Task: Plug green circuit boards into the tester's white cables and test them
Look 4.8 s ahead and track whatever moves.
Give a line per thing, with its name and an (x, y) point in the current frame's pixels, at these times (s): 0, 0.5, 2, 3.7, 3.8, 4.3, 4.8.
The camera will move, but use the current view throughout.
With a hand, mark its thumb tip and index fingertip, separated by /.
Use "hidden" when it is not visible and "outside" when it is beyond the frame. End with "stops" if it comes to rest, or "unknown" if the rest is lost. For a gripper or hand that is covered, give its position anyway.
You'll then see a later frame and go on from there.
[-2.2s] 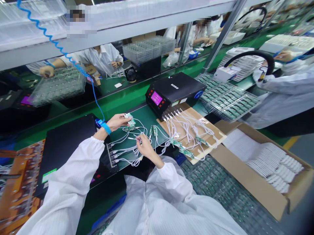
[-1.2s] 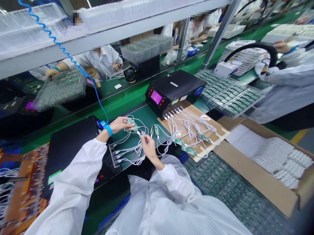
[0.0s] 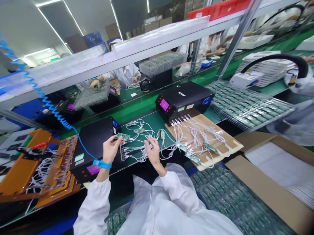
green circuit board: (123, 136) (131, 140) (129, 139) (132, 142) stops
white tester cable: (169, 151) (169, 151) (169, 151) (169, 151) (169, 151) (165, 147) (165, 146)
left hand: (124, 137)/(121, 136) (130, 142)/(129, 141) (124, 164)/(114, 156) (120, 141)/(111, 135) (120, 140)/(111, 134) (121, 138)/(112, 132) (155, 129)/(155, 127)
right hand: (146, 141)/(145, 136) (130, 146)/(128, 144) (124, 140)/(124, 138) unknown

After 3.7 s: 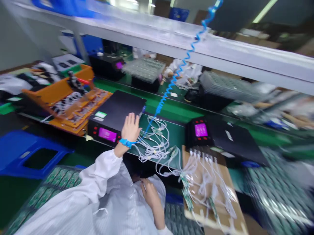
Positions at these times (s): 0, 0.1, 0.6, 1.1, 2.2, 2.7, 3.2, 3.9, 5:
green circuit board: (174, 153) (174, 153) (173, 149) (172, 145) (161, 154) (177, 170) (188, 176) (183, 173) (169, 174)
white tester cable: (172, 171) (172, 171) (170, 164) (173, 165) (175, 170) (195, 167) hidden hidden hidden
left hand: (140, 128)/(137, 116) (141, 127)/(137, 115) (144, 126)/(140, 115) (179, 145)/(179, 142) (178, 150)/(176, 155) (193, 181)/(192, 174) (202, 180)/(203, 177) (189, 172)/(191, 170) (190, 181)/(182, 180)

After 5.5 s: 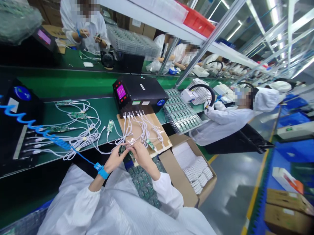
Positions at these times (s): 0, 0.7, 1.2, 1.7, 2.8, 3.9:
green circuit board: (121, 150) (123, 144) (129, 144) (149, 137) (134, 131) (136, 184)
green circuit board: (132, 156) (133, 146) (130, 145) hidden hidden hidden
green circuit board: (151, 145) (151, 145) (150, 141) (152, 136) (137, 131) hidden
left hand: (130, 148)/(130, 144) (127, 138)/(129, 138) (128, 135)/(131, 136) (154, 137)/(154, 135) (136, 125)/(136, 125) (133, 184)/(131, 172)
right hand: (129, 148)/(128, 149) (137, 154)/(135, 153) (146, 144)/(143, 141) (154, 135)/(153, 137) (151, 144)/(148, 140) (141, 179)/(139, 183)

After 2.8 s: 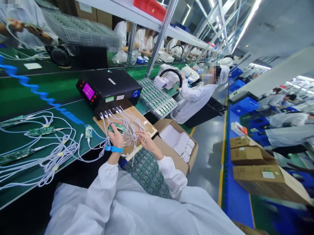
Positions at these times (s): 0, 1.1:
green circuit board: (116, 129) (134, 177)
left hand: (115, 122)/(116, 122) (129, 177)/(125, 169)
right hand: (137, 136)/(133, 133) (137, 171)/(137, 175)

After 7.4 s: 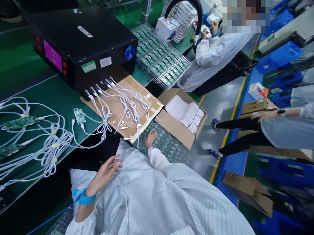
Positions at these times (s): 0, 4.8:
left hand: (120, 161)/(120, 156) outside
right hand: (145, 136)/(151, 131) outside

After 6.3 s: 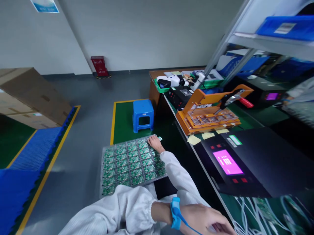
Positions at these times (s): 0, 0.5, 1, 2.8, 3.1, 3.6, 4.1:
bunch of green circuit boards: (159, 139) (158, 132) (214, 169) outside outside outside outside
left hand: outside (237, 230)/(237, 224) (215, 174)/(219, 164) outside outside outside outside
right hand: (148, 140)/(149, 140) (157, 131)/(156, 133) (220, 164)/(210, 159) outside outside outside outside

